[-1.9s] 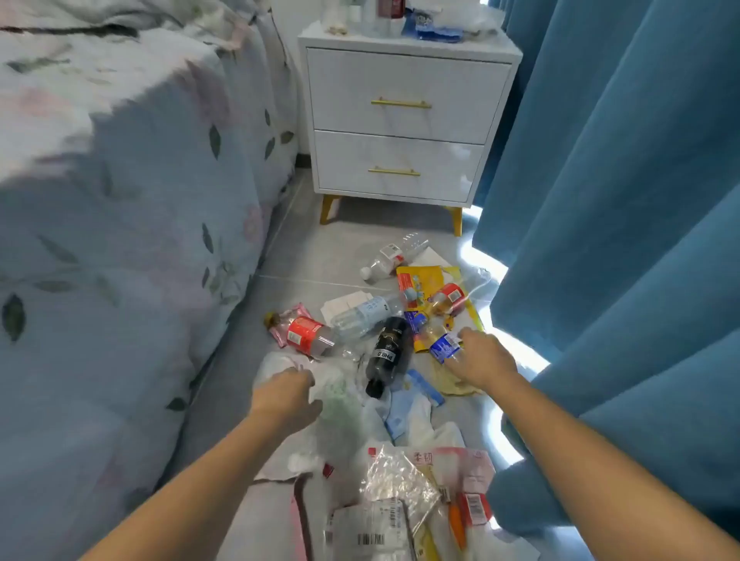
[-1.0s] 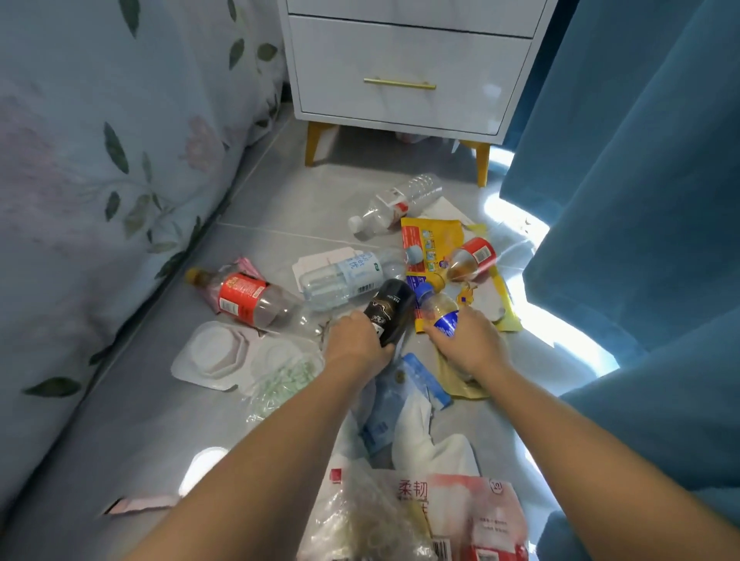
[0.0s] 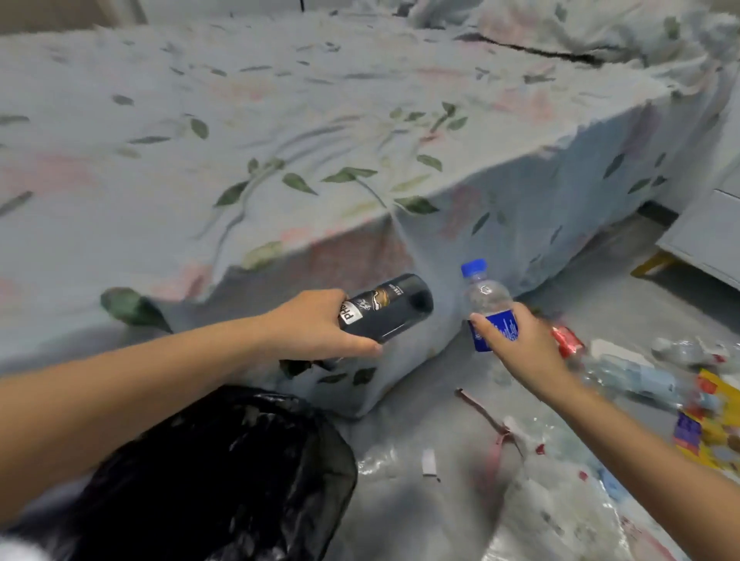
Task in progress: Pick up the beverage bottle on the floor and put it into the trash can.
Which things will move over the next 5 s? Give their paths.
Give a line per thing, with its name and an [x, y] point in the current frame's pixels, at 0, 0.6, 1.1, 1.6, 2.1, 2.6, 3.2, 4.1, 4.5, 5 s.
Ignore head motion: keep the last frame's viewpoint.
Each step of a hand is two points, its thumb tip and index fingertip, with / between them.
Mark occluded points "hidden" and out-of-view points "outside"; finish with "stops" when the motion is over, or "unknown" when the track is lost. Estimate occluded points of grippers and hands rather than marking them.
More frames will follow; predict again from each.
black bottle: [377, 313] outside outside hidden hidden hidden hidden hidden hidden hidden
small bottle with dark blue label and cap: [491, 318] [124, 453] outside outside outside hidden hidden hidden hidden hidden
red-label bottle with yellow cap: [567, 344] [567, 344] [567, 344] [567, 344] [567, 344] [567, 344] [567, 344] [574, 353] [572, 364] [533, 345]
clear bottle with pale blue label: [647, 384] [647, 384] [647, 384] [647, 384] [647, 384] [647, 384] [647, 384] [643, 378] [645, 382] [631, 344]
left hand: [384, 347]/[357, 324] outside outside outside [197, 445]/[205, 435] [448, 370]/[448, 356] [567, 321]/[553, 308] [588, 366]/[595, 338] [570, 376]/[590, 351] [542, 365]/[565, 330]
right hand: [472, 316]/[486, 319] [20, 504]/[44, 477] outside outside [369, 423]/[381, 401] [555, 398]/[563, 372] [731, 421]/outside [640, 388]/[655, 364] [635, 388]/[656, 379] [614, 343]/[624, 348]

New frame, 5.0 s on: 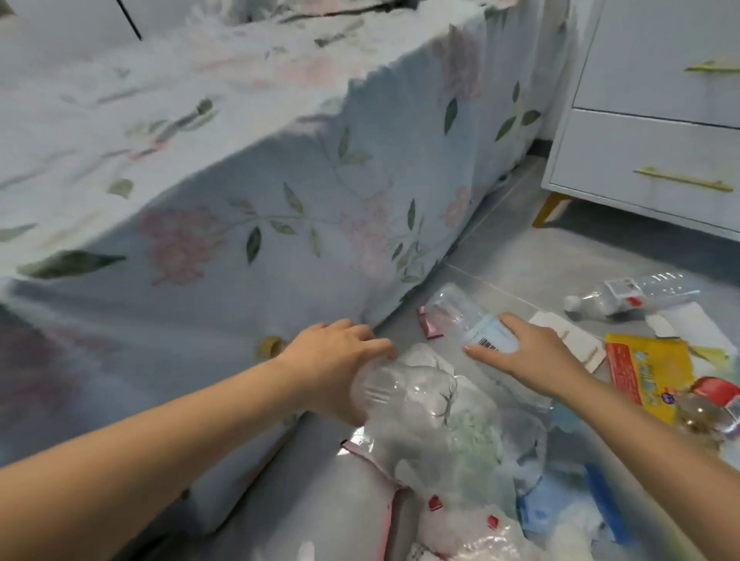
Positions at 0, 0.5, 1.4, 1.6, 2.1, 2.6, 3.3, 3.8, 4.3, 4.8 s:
red-label bottle with yellow cap: [368, 382] outside hidden outside hidden hidden hidden hidden hidden hidden
clear bottle with pale blue label: [491, 339] [208, 481] hidden outside hidden hidden hidden hidden hidden hidden
clear ribbed water bottle with white cap: [630, 294] [630, 294] [630, 294] [630, 294] [630, 294] [630, 294] [630, 294] [630, 294] [651, 291] [609, 287]
left hand: [368, 414]/[398, 349] outside unknown
right hand: [465, 347]/[490, 343] [128, 501]/[204, 441] unknown

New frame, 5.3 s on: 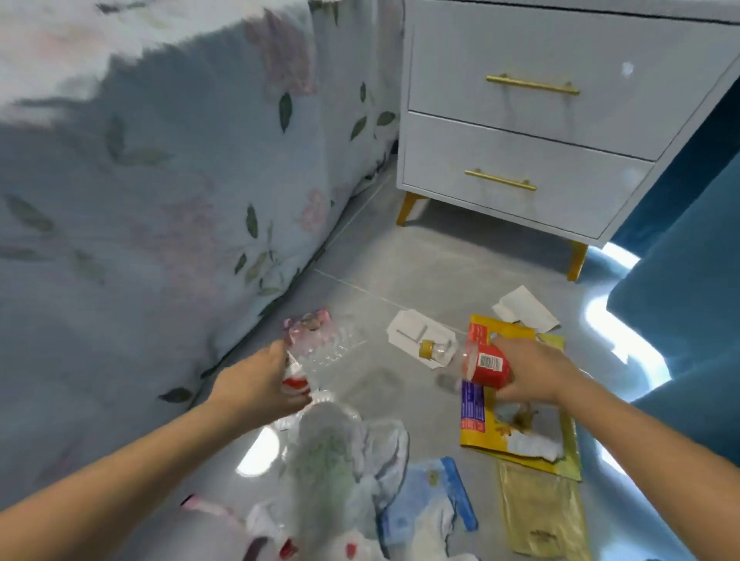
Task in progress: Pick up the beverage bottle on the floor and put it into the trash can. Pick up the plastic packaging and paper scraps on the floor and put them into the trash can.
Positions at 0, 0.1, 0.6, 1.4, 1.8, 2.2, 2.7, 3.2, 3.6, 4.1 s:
clear ribbed water bottle with white cap: [310, 361] [272, 380] hidden hidden hidden hidden hidden hidden hidden hidden
red-label bottle with yellow cap: [491, 364] [455, 363] hidden hidden hidden hidden hidden hidden hidden hidden
crumpled white plastic bag: [335, 468] [335, 468] [335, 468] [335, 468] [335, 468] [335, 468] [335, 468] [335, 468] [312, 503] [233, 500]
left hand: [316, 385]/[289, 353] [275, 409]/[243, 379] unknown
right hand: [487, 401]/[485, 359] [440, 402]/[445, 357] unknown

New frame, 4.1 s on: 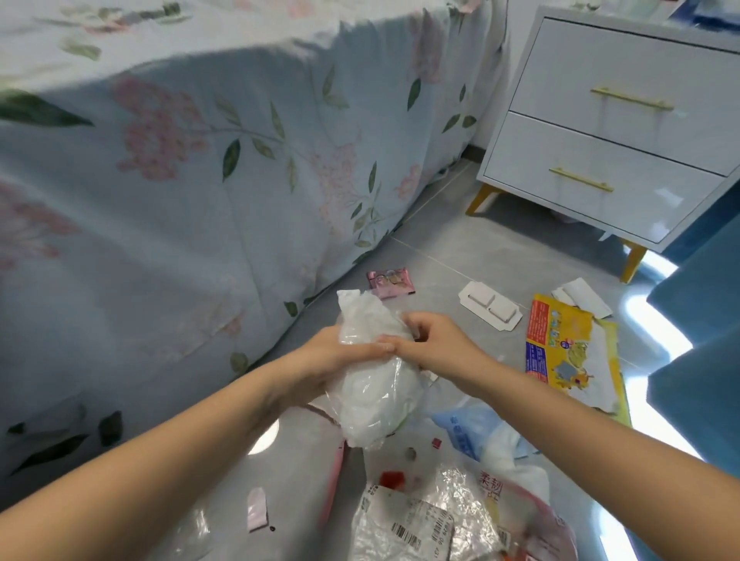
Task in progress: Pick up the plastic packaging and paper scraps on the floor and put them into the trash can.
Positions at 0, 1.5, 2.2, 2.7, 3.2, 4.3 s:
crumpled white plastic bag: [372, 370] [308, 399] outside outside outside outside
white molded plastic tray: hidden [390, 364] outside outside outside hidden
long pink wrapper strip: [335, 463] [335, 463] [335, 463] [335, 463] [335, 463] [349, 441]
left hand: [391, 351]/[391, 341] [344, 370]/[343, 362] unknown
right hand: [375, 341]/[394, 347] [405, 393]/[382, 326] outside outside outside [437, 363]/[438, 351]

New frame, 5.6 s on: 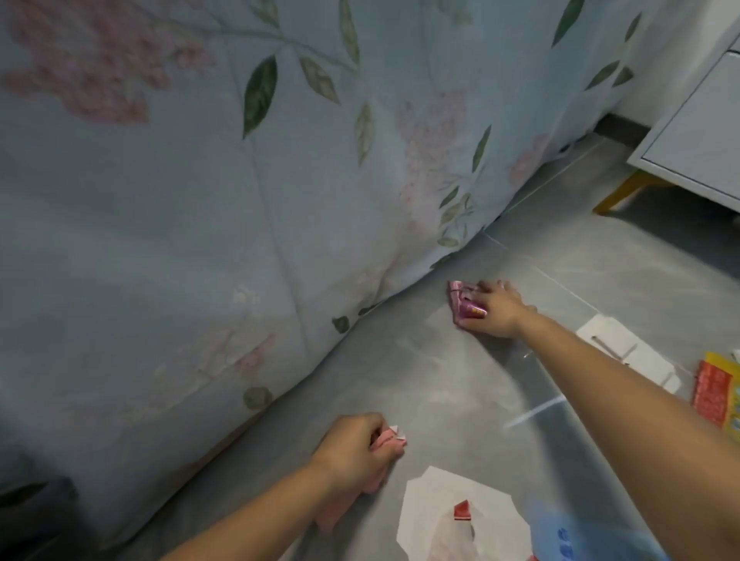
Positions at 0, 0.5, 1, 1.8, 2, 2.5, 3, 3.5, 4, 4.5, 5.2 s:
long pink wrapper strip: [361, 472] [339, 466] outside hidden hidden hidden hidden hidden hidden hidden hidden
pink snack packet: [464, 301] [469, 373] outside hidden hidden hidden hidden hidden hidden hidden hidden
small purple wrapper: [472, 310] [491, 352] outside hidden hidden hidden hidden hidden hidden hidden hidden
red and clear plastic packaging with white card: [460, 518] [460, 518] [460, 518] [460, 518] [460, 518] [460, 518] [441, 529] [461, 531] [295, 425] hidden hidden
left hand: [405, 440]/[379, 450] [384, 429]/[363, 444] unknown
right hand: [449, 324]/[463, 301] [475, 360]/[468, 373] outside unknown

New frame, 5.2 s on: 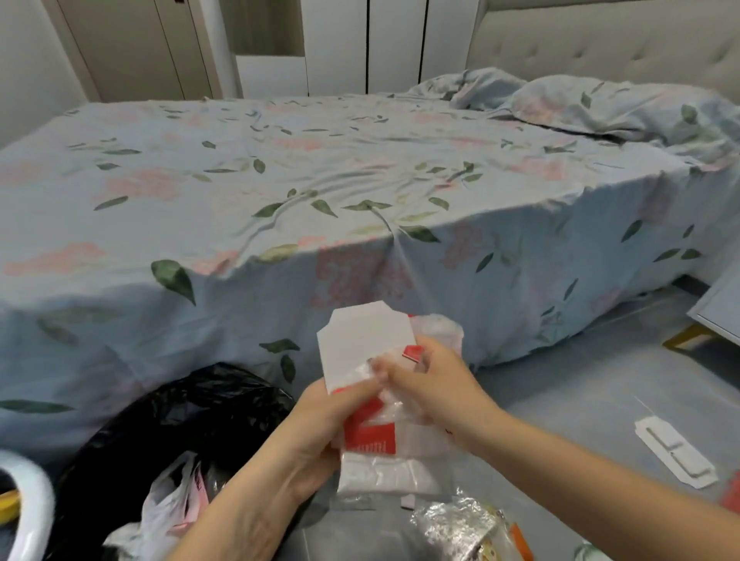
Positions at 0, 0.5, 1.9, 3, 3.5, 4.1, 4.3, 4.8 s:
white padded mailer with barcode: [387, 468] [118, 514] [314, 436] [314, 436] [314, 436] hidden hidden hidden
red and clear plastic packaging with white card: [387, 376] [177, 401] hidden hidden [163, 541] [163, 541] [163, 541] hidden
bunch of clear and yellow snack wrappers: [468, 531] [468, 531] [481, 549] outside [494, 464] [160, 417] [146, 456] [212, 502]
left hand: [390, 372]/[396, 372] [141, 440]/[156, 408] [463, 513]/[441, 480] [489, 553]/[469, 518] [468, 447]/[464, 438] [141, 442]/[104, 398] [128, 472]/[115, 405] [182, 480]/[185, 463]
right hand: [372, 355]/[376, 356] [195, 400]/[211, 359] [551, 516]/[551, 501] [489, 555]/[502, 551] [512, 464]/[495, 444] [232, 406]/[240, 387] [205, 422]/[232, 383] [243, 427]/[249, 406]

